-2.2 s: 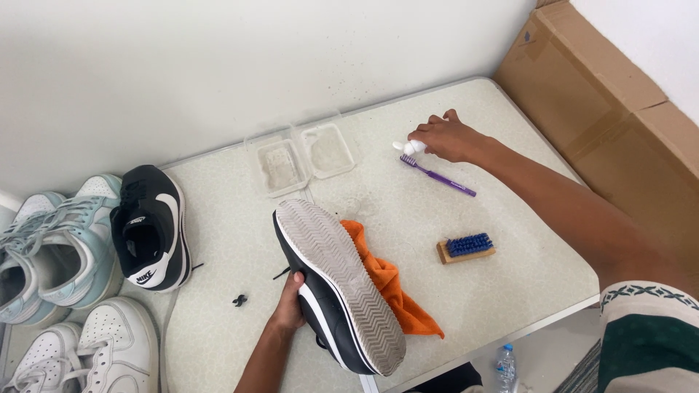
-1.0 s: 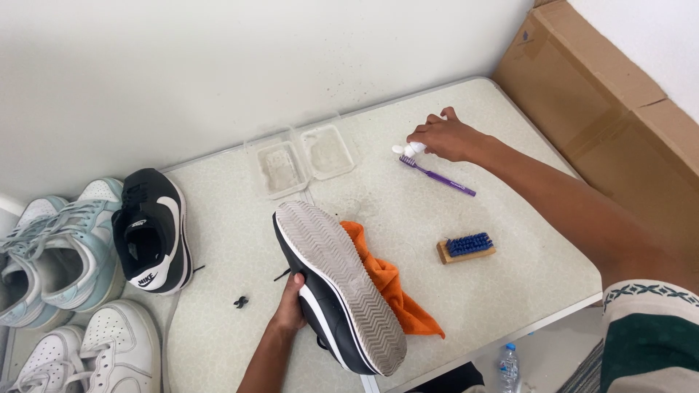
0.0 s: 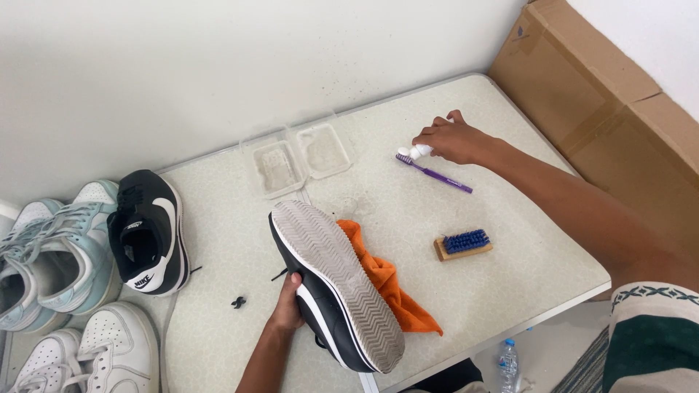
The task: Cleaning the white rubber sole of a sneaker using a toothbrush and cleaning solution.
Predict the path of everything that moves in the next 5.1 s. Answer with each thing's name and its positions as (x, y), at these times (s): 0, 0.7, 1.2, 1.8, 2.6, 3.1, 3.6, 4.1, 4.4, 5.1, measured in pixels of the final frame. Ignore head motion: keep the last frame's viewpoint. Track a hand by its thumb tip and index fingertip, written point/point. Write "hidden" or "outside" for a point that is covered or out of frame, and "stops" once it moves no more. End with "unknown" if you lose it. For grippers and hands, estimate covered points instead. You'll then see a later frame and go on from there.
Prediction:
black sneaker with white sole: (334, 286) (334, 286) (334, 286) (323, 274) (319, 266) (324, 280) (330, 294) (332, 309) (333, 313) (333, 319)
white cleaning solution bottle: (428, 147) (423, 151) (446, 125) (453, 130) stops
purple toothbrush: (435, 175) (435, 175) (435, 175) (435, 175) (434, 170) (376, 233) (347, 256) (348, 248) (351, 250) (354, 212)
left hand: (295, 276)/(321, 259) (296, 276)/(321, 258) (296, 277)/(320, 258) (279, 264)/(310, 260) (276, 263)/(306, 256) (271, 260)/(314, 259) (284, 253)/(324, 257) (298, 255)/(334, 272) (300, 261)/(332, 277) (305, 250)/(334, 266)
right hand: (438, 150)/(422, 153) (426, 159)/(399, 136) (436, 133)/(442, 107) (445, 136)/(485, 105) (427, 175)/(429, 167) (370, 238)/(366, 229) (349, 259)/(332, 261) (344, 267)/(337, 270) (345, 267)/(337, 269) (349, 225)/(343, 225)

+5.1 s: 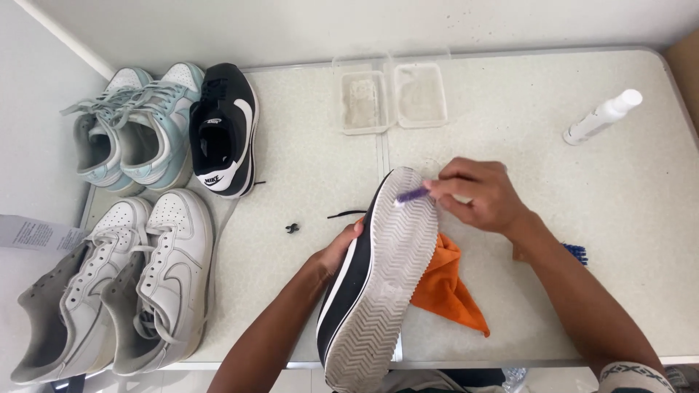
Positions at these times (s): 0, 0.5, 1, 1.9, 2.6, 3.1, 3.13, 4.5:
black sneaker with white sole: (380, 279) (380, 281) (373, 281) (386, 278) (386, 247) (382, 235) (381, 233) (369, 232)
purple toothbrush: (448, 183) (437, 212) (447, 202) (436, 229) (440, 212) stops
left hand: (374, 203)/(395, 227) (371, 224)/(387, 250) (358, 229)/(382, 252) (381, 207)/(406, 230) (348, 184)/(380, 208) (339, 190)/(353, 209) (336, 187)/(353, 208) (326, 178)/(360, 207)
right hand: (435, 195)/(427, 192) (423, 230)/(414, 229) (427, 220)/(420, 218) (419, 251)/(414, 245) (427, 220)/(418, 216) (426, 228)/(417, 225) (425, 237)/(417, 233) (428, 221)/(416, 214)

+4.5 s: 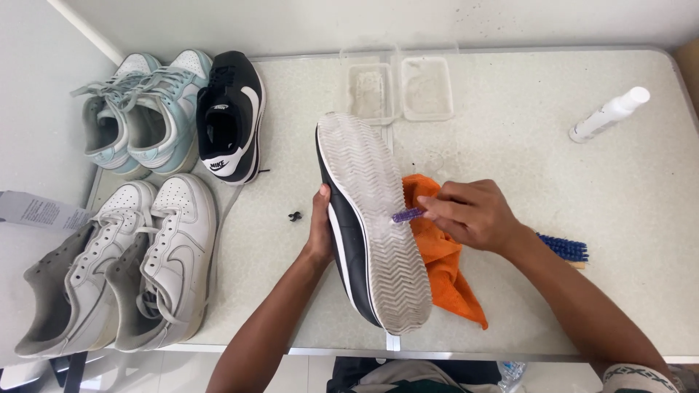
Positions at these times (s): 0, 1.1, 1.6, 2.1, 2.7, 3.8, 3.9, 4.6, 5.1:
black sneaker with white sole: (371, 223) (371, 243) (374, 241) (364, 236) (370, 233) (389, 202) (393, 194) (391, 198) (374, 200)
purple toothbrush: (444, 205) (459, 191) (449, 206) (435, 225) (441, 211) (450, 190) (446, 198) (458, 168) (449, 210)
left hand: (330, 167)/(363, 198) (329, 169)/(368, 187) (332, 169)/(369, 183) (334, 171)/(374, 181) (340, 166)/(378, 181) (343, 146)/(381, 158) (346, 143)/(384, 155) (358, 140)/(391, 161) (378, 144)/(428, 166)
right hand: (430, 212)/(418, 205) (444, 197)/(437, 192) (431, 217)/(428, 209) (417, 236)/(423, 235) (420, 216)/(435, 223) (432, 174)/(459, 198) (426, 179)/(454, 204) (433, 160)/(456, 178) (438, 218)/(425, 213)

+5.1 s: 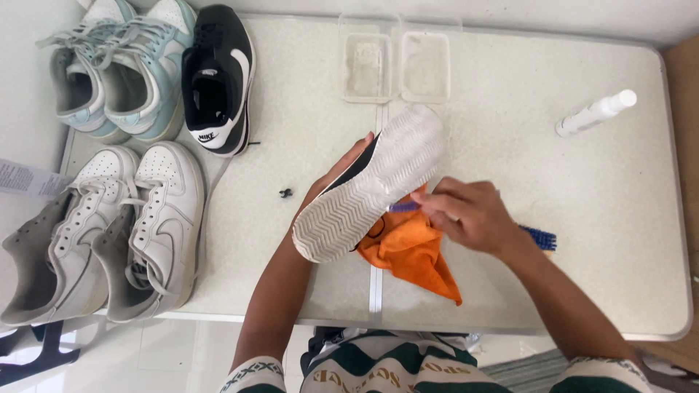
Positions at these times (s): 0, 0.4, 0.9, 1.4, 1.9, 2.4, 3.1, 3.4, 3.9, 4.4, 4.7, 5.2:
black sneaker with white sole: (369, 186) (378, 187) (379, 193) stops
purple toothbrush: (439, 200) (435, 203) (443, 198) (461, 197) (415, 225) (443, 208) (427, 217) (440, 210) (435, 211) (462, 197) (468, 198) (432, 213)
left hand: (378, 131)/(424, 155) (393, 137)/(403, 149) (411, 138)/(416, 163) (406, 138)/(411, 163) (412, 140)/(417, 168) (415, 140)/(418, 168) (413, 140)/(418, 169) (415, 140)/(418, 169) (406, 137)/(408, 165) (411, 138)/(411, 168) (409, 135)/(408, 166) (415, 138)/(414, 169)
right hand: (429, 206)/(416, 200) (413, 187)/(427, 204) (430, 184)/(443, 188) (461, 182)/(469, 187) (407, 219)/(405, 224) (439, 200)/(435, 202) (419, 211)/(418, 211) (434, 203)/(428, 200) (430, 203)/(425, 200) (461, 187)/(455, 187) (468, 184)/(460, 185) (427, 204)/(419, 209)

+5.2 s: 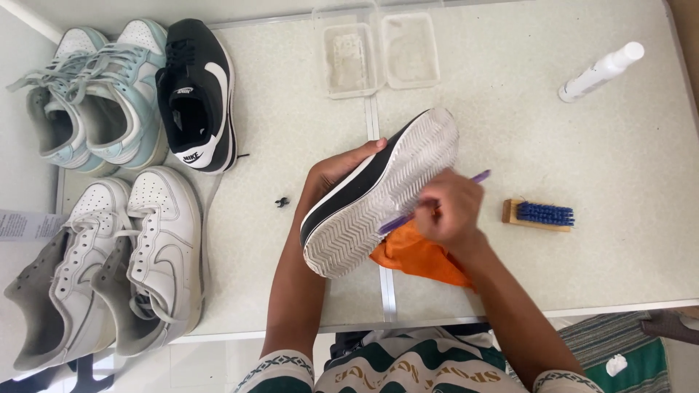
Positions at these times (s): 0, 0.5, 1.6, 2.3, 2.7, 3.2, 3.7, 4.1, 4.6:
black sneaker with white sole: (379, 193) (376, 191) (380, 191) (396, 176) (389, 184) (392, 185) stops
purple toothbrush: (435, 203) (423, 208) (422, 220) (462, 205) (451, 205) (451, 201) (458, 192) stops
left hand: (404, 127)/(409, 160) (393, 126)/(398, 156) (397, 128)/(405, 159) (361, 151)/(379, 147) (370, 164)/(374, 152) (375, 159)/(372, 150) (374, 163)/(369, 153) (379, 163)/(371, 151) (381, 165)/(372, 151)
right hand: (428, 195)/(420, 202) (416, 203)/(411, 212) (410, 214)/(409, 222) (468, 183)/(459, 191) (447, 193)/(444, 200) (443, 190)/(444, 200) (453, 178)/(453, 186) (456, 177)/(452, 184) (450, 179)/(445, 192)

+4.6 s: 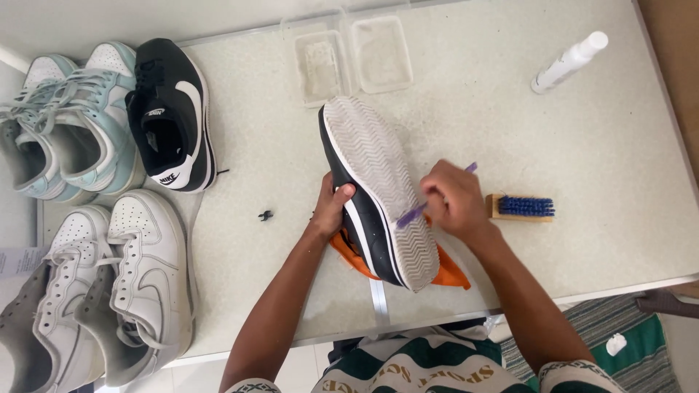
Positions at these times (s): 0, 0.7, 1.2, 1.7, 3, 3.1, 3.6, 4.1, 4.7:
purple toothbrush: (437, 195) (436, 204) (447, 200) (449, 196) (454, 195) (436, 217) (438, 215) (439, 215) (445, 198)
left hand: (361, 175)/(353, 160) (360, 173)/(354, 160) (358, 173)/(352, 161) (362, 174)/(351, 162) (363, 178)/(363, 180) (360, 176)/(356, 170) stops
right hand: (430, 183)/(426, 196) (428, 191)/(427, 210) (436, 186)/(435, 203) (445, 185)/(440, 187) (452, 182)/(450, 180) (431, 208)/(430, 216) (434, 204)/(429, 208) (435, 206)/(433, 213) (438, 191)/(436, 191)

